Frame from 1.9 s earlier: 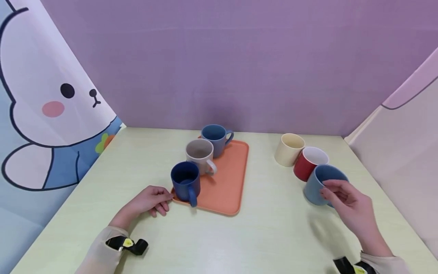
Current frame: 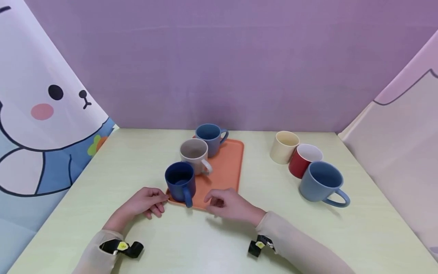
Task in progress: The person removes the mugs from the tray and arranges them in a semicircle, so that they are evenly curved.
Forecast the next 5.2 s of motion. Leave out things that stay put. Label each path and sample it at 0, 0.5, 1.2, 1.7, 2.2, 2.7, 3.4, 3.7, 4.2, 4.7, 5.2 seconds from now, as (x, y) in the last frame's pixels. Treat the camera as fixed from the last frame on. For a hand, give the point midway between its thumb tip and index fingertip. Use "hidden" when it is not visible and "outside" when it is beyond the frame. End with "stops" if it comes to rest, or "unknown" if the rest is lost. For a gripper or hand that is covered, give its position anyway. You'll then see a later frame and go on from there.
navy blue mug: (180, 181) (180, 181) (180, 181) (183, 181) (186, 182) (192, 184) (203, 181) (212, 180) (226, 181) (242, 184) (261, 187)
right hand: (204, 208) (187, 206) (185, 204) (193, 197) (200, 194) (209, 190) (222, 190) (230, 190) (245, 194) (261, 200) (279, 205)

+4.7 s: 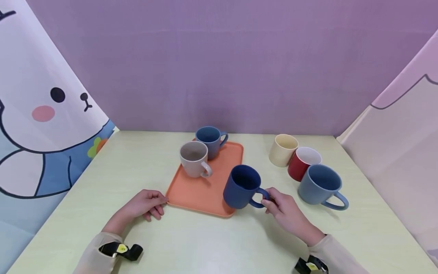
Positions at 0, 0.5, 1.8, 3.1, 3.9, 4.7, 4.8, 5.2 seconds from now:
navy blue mug: (242, 186) (261, 189) (291, 199) (309, 208) stops
right hand: (260, 202) (278, 207) (309, 221) (323, 237) (329, 234) (315, 197) (308, 194) (283, 185)

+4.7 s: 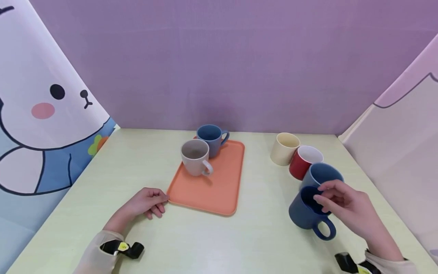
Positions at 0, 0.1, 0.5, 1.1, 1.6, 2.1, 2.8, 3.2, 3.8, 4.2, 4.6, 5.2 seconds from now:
light grey mug: (195, 157) (195, 157) (195, 157) (195, 157) (195, 157) (195, 157) (195, 157) (195, 157) (195, 158) (199, 161) (202, 165) (212, 162)
right hand: (317, 196) (310, 193) (285, 184) (251, 181) (233, 180) (218, 179) (203, 174) (204, 173) (208, 168) (213, 167) (218, 171) (227, 173)

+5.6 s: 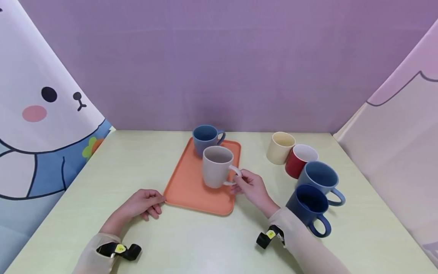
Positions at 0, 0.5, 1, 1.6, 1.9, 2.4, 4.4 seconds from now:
light grey mug: (217, 167) (227, 172) (237, 181) (252, 193) (260, 198) (270, 205) (282, 212)
right hand: (232, 179) (243, 187) (256, 198) (273, 212) (280, 220) (290, 230) (298, 250)

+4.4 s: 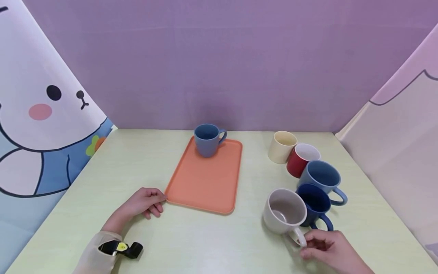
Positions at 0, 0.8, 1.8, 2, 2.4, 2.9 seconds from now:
right hand: (299, 249) (303, 210) (274, 173) (266, 167) (254, 155) unknown

